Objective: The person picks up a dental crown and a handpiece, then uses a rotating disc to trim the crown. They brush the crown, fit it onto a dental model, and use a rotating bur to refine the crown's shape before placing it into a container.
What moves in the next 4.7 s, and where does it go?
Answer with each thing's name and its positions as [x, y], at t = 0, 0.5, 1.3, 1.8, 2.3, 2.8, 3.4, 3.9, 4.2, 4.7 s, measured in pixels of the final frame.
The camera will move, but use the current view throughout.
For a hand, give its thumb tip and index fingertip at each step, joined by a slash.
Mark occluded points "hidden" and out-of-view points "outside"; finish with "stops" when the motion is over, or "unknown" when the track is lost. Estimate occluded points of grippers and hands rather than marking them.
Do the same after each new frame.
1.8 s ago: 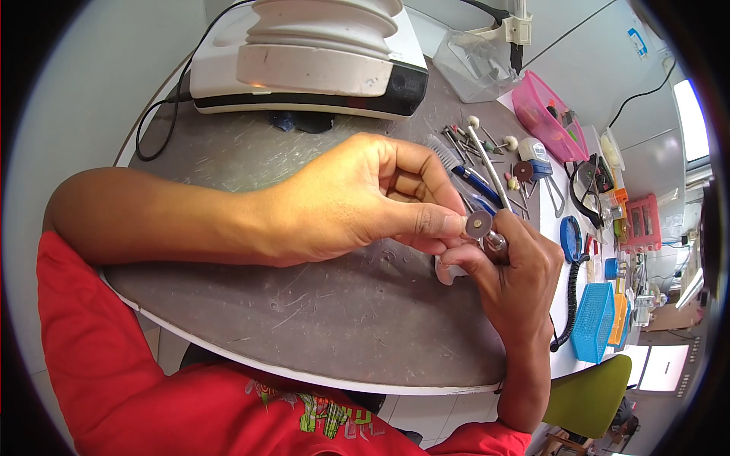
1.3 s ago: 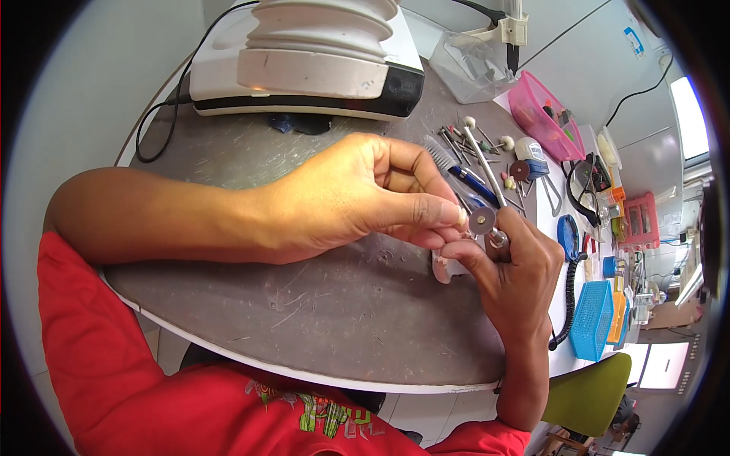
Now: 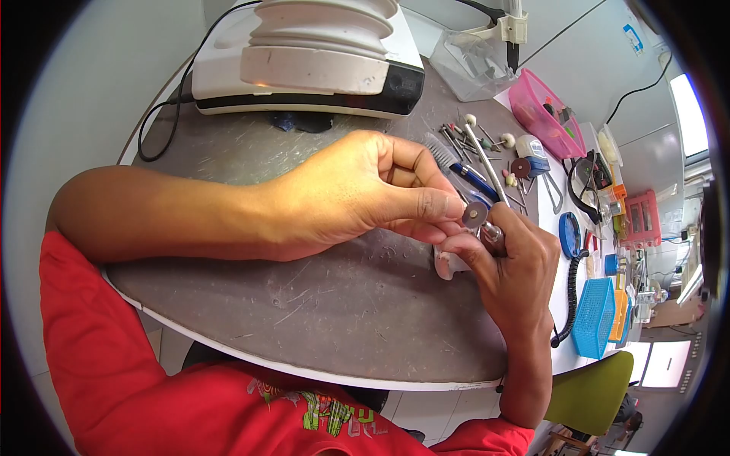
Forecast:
rotary handpiece with cutting disc: [493, 235] [495, 233] [493, 234] [494, 235] [494, 235] [495, 233] [514, 231] [510, 232] [507, 233] [502, 234]
left hand: [463, 204]/[451, 210] [462, 207]/[450, 213] [461, 208]/[453, 209] [461, 207]/[458, 204] [465, 211]/[459, 210] [460, 211]/[459, 211] [460, 190]/[472, 200] [461, 211]/[473, 206] [460, 211]/[476, 202] [458, 200]/[463, 199]

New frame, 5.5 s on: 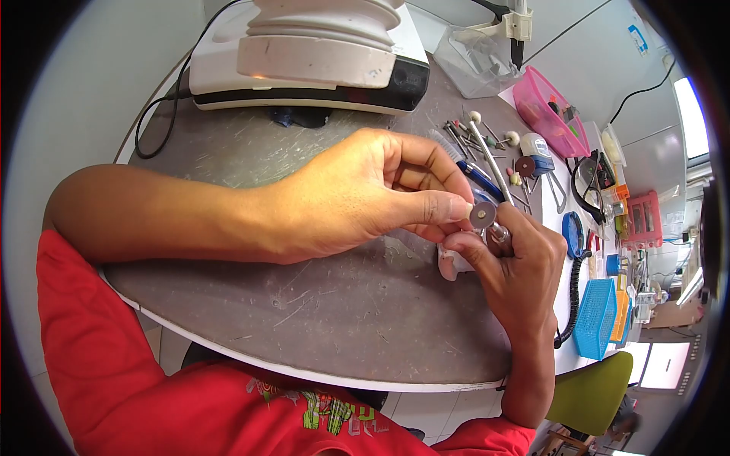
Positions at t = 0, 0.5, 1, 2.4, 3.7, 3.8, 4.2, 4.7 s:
left hand: [470, 208]/[469, 207] [470, 209]/[469, 207] [468, 207]/[471, 209] [453, 209]/[460, 203] [459, 215]/[458, 209] [458, 215]/[457, 210] unknown

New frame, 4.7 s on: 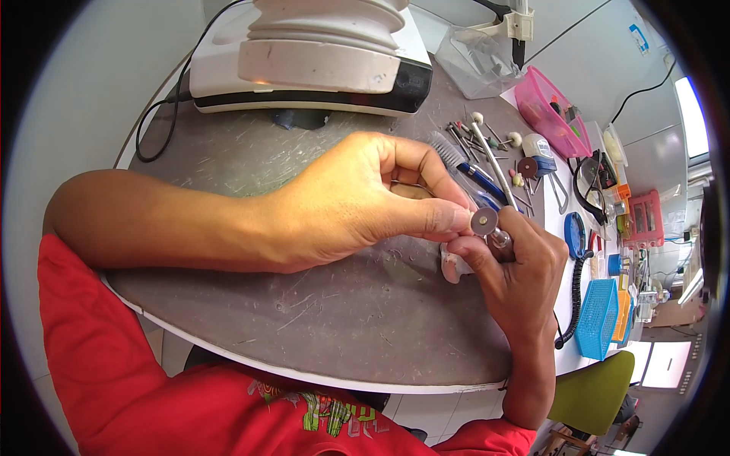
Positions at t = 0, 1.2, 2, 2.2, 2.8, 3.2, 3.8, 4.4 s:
small ivory dental crown: [470, 217] [466, 217] [459, 187] [457, 186] [454, 180] [454, 179] [452, 167] [446, 173]
rotary handpiece with cutting disc: [501, 241] [569, 216] [573, 238] [574, 238] [543, 228] stops
blue toothbrush: [480, 196] [480, 196] [480, 196] [480, 196] [480, 196] [497, 212] [517, 221] [493, 222]
left hand: [463, 222]/[461, 214] [457, 216]/[460, 207] [454, 195]/[459, 176] [452, 196]/[461, 172] [450, 181]/[461, 170] [447, 178]/[460, 170] [449, 169]/[456, 163] [456, 181]/[462, 174]
right hand: [444, 245]/[499, 248] [527, 200]/[545, 222] [539, 225]/[545, 201] [540, 227]/[547, 202] [545, 213]/[554, 195] [514, 226]/[515, 209] [533, 260]/[524, 231] [521, 264]/[510, 231]

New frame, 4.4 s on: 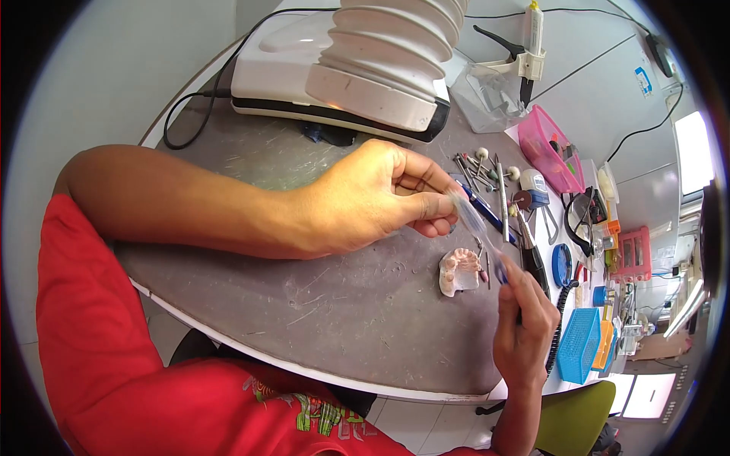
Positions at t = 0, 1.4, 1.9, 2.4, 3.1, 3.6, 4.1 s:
small ivory dental crown: [453, 198] [522, 245] [499, 263] [479, 260] [485, 265] [491, 247] [493, 243]
pink and white dental arch model: [460, 271] [460, 273] [465, 248] [470, 244] [480, 248] [478, 238] [475, 236]
left hand: [461, 206]/[466, 201] [441, 294]/[493, 249] [460, 288]/[492, 231] [475, 289]/[498, 224] [483, 262]/[503, 227] [492, 252]/[497, 216] [478, 260]/[485, 217]
right hand: [510, 283]/[502, 253] [530, 250]/[528, 235] [513, 266]/[504, 247] [488, 265]/[491, 246] [498, 272]/[496, 260] [499, 270]/[501, 251] [497, 268]/[502, 250]

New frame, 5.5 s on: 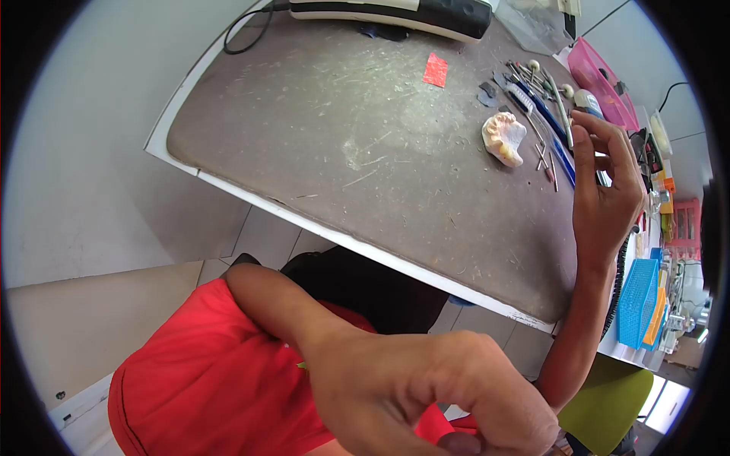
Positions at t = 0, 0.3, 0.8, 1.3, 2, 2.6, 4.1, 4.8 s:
pink and white dental arch model: [503, 138] [503, 138] [503, 138] [503, 138] [503, 138] [503, 133] [498, 81] [512, 102]
right hand: [578, 128]/[580, 116] [585, 130]/[585, 118] [580, 130]/[581, 122] [586, 132]/[588, 124] [527, 176]/[539, 161] [523, 172]/[530, 160] [619, 109]/[618, 106] [582, 123]/[580, 115]

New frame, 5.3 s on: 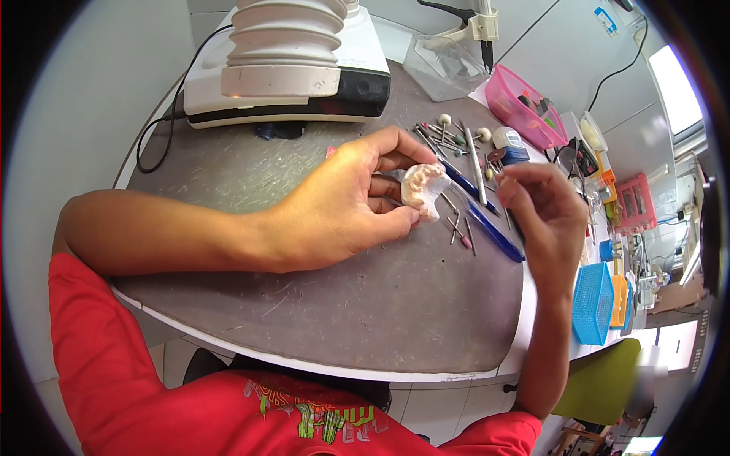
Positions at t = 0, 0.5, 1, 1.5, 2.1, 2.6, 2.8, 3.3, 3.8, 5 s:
small ivory dental crown: [498, 178] [479, 215] [438, 221] hidden hidden hidden hidden hidden hidden hidden
pink and white dental arch model: [424, 190] [425, 193] [427, 214] [571, 105] [529, 101] hidden hidden hidden hidden hidden
yellow partial dental model: hidden hidden hidden hidden hidden [540, 122] [553, 120] [559, 106] [431, 215] [417, 239]
left hand: [419, 214]/[433, 164] [426, 224]/[436, 166] [426, 244]/[443, 193] [410, 246]/[442, 220] [407, 249]/[423, 245] [407, 259]/[423, 252] [408, 262]/[424, 255] [402, 259]/[422, 249] [406, 246]/[434, 176] [413, 263]/[435, 228]
right hand: [509, 186]/[508, 172] [483, 208]/[475, 202] [433, 256]/[448, 216] [584, 110]/[586, 109] [525, 82]/[527, 84] [548, 130]/[555, 133] [564, 111]/[569, 128] [572, 99]/[570, 116] [448, 212]/[460, 218] [543, 127]/[547, 124]

